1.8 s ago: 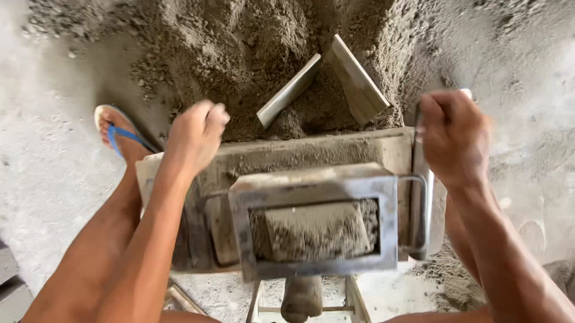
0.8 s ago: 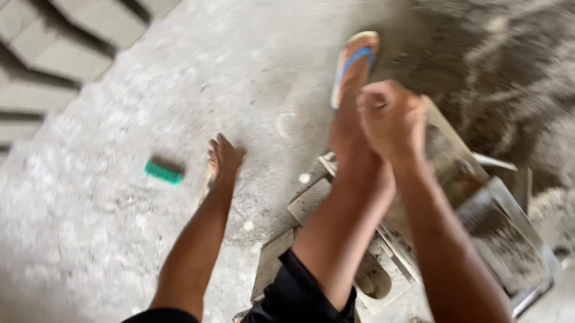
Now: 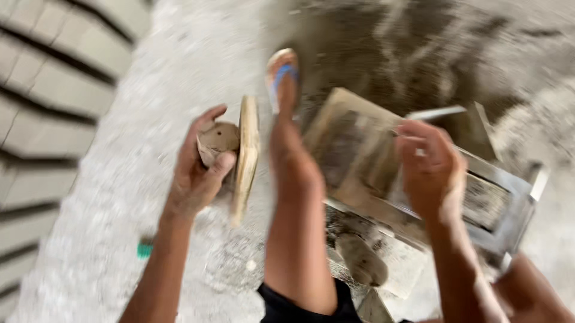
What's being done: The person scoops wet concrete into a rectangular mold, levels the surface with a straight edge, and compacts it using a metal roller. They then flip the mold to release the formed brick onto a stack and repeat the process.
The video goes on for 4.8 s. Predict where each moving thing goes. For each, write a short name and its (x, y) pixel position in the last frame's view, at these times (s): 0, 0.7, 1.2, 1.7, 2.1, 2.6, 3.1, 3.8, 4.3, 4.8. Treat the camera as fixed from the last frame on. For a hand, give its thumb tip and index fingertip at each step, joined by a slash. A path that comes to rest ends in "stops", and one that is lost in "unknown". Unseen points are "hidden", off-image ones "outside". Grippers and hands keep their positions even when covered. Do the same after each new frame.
wooden tamper block with handle: (235, 157) (500, 189) (489, 189) (454, 189) (458, 180) (458, 182) (457, 183) (464, 192) (471, 188) (468, 188)
metal pipe roller: (526, 211) (504, 208) outside (495, 252) (482, 233) (479, 231) (474, 236) (477, 235) (509, 253) (503, 212)
left hand: (239, 162)/(229, 123) (519, 231)/(517, 193) (504, 226)/(496, 191) (412, 206)/(432, 154) (410, 202)/(432, 152) (411, 202)/(430, 153) (409, 202)/(427, 154) (417, 205)/(436, 153) (448, 208)/(466, 170) (462, 211)/(473, 187)
right hand: (405, 145)/(399, 133) (503, 205)/(512, 209) outside (513, 216)/(486, 231) (498, 211)/(466, 223) (496, 209)/(467, 226) (496, 212)/(466, 223) (502, 209)/(469, 225) (529, 231)/(500, 249) (520, 226)/(511, 200)

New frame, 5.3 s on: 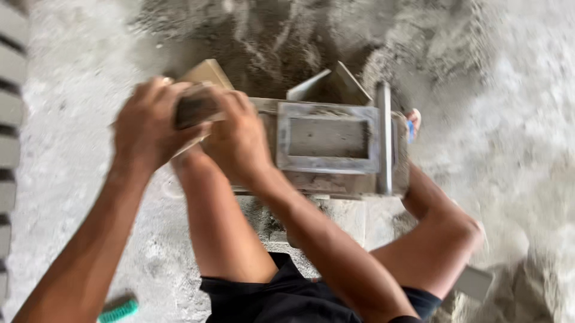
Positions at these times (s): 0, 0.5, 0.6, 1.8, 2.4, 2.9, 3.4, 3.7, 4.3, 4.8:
wooden tamper block with handle: (199, 103) (164, 180) (166, 184) hidden hidden hidden hidden hidden hidden hidden
flat metal scraper: (474, 283) (474, 283) (474, 283) (474, 283) (441, 316) (409, 286) (532, 308) (524, 213) (413, 151) (314, 144)
left hand: (204, 140)/(189, 101) (193, 185)/(175, 175) (193, 182)/(174, 171) (416, 166)/(411, 136) (533, 310)/(499, 297) (516, 288)/(487, 274) outside/(564, 256) (470, 151)/(467, 140) (313, 134)/(315, 118) (282, 122)/(287, 103)
right hand: (215, 132)/(208, 98) (188, 195)/(184, 174) (185, 192)/(180, 172) (476, 184)/(487, 159) outside (408, 276)/(405, 280) (515, 309)/(521, 319) (498, 226)/(511, 228) (401, 165)/(409, 164) (318, 153)/(340, 133)

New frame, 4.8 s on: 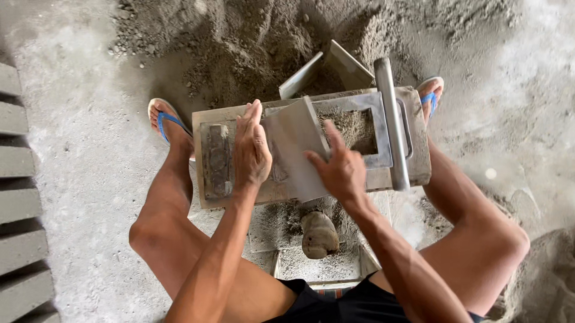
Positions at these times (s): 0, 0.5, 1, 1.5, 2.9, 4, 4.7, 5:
flat metal scraper: (301, 149) (380, 138) (363, 104) (391, 121) (299, 154) (542, 243) (527, 229) (527, 229)
left hand: (259, 133)/(262, 109) (300, 133)/(298, 110) (298, 133)/(298, 110) (274, 134)/(276, 109) (291, 143)/(283, 118) (538, 213)/(524, 203) (364, 114)/(360, 109) (239, 147)/(212, 152)
right hand: (307, 157)/(329, 129) (384, 141)/(413, 116) (371, 109)/(374, 97) (373, 136)/(396, 133) (316, 167)/(321, 159) (517, 264)/(545, 250) (402, 133)/(398, 119) (290, 157)/(285, 146)

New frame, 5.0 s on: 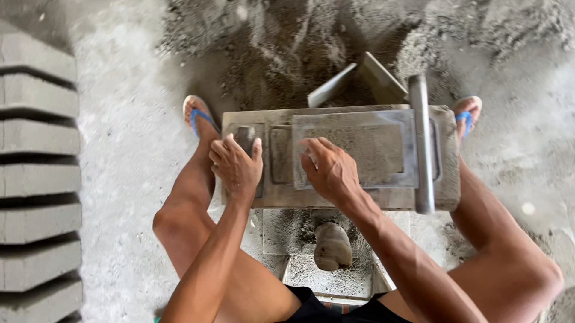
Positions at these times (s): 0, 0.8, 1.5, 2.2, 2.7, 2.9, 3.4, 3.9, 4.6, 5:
metal pipe roller: (421, 144) (419, 147) (411, 145) (431, 154) (381, 155) (373, 182) (366, 179) (373, 179) (366, 177) (434, 181)
dark metal press plate with handle: (244, 157) (321, 143) (353, 151) (353, 151) (344, 148) (347, 150) (347, 145) (347, 151) (356, 144) (353, 146)
left hand: (259, 146)/(233, 148) (332, 164)/(316, 136) (370, 170)/(359, 143) (379, 169)/(368, 130) (336, 185)/(324, 135) (335, 183)/(323, 135) (332, 183)/(323, 134) (335, 184)/(325, 135) (331, 177)/(326, 133) (306, 124)/(287, 116)
right hand: (305, 160)/(303, 149) (439, 170)/(423, 182) (439, 165)/(430, 167) (427, 138)/(426, 150) (364, 147)/(361, 169) (365, 167)/(368, 181) (352, 161)/(350, 187) (363, 160)/(364, 176) (357, 170)/(358, 185) (427, 162)/(420, 189)

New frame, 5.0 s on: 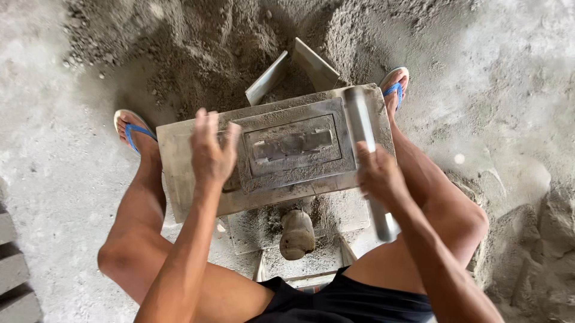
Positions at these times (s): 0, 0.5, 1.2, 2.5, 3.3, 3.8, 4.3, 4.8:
rectangular metal mold with handles: (292, 145) (291, 155) (302, 179) (304, 230) (292, 216) stops
metal pipe roller: (369, 163) (371, 122) stops
dark metal press plate with handle: (293, 144) (290, 153) (303, 178) (319, 283) (306, 249) (303, 246) (200, 171) (198, 161)
left hand: (242, 133)/(223, 126) (216, 135)/(220, 146) (223, 188)/(234, 200) (252, 224)/(255, 230) (330, 285)/(322, 249) (323, 275)/(309, 244) (217, 172)/(193, 169) (229, 206)/(235, 206)
right hand: (360, 148)/(360, 173) (370, 136)/(379, 130) (337, 115)/(334, 117) (362, 207)/(355, 217) (360, 275)/(353, 258) (347, 270)/(340, 249) (203, 156)/(193, 146) (356, 180)/(345, 177)

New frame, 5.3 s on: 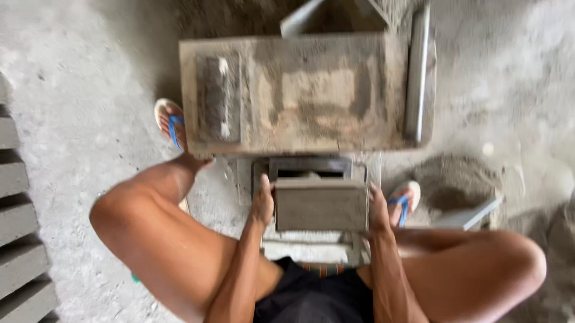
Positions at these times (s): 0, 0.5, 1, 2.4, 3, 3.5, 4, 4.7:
fresh concrete brick: (321, 205) (266, 53) hidden outside outside outside outside outside
left hand: (267, 174)/(272, 178) (101, 42)/(188, 47) unknown
right hand: (362, 180)/(351, 185) (356, 11)/(335, 40) unknown

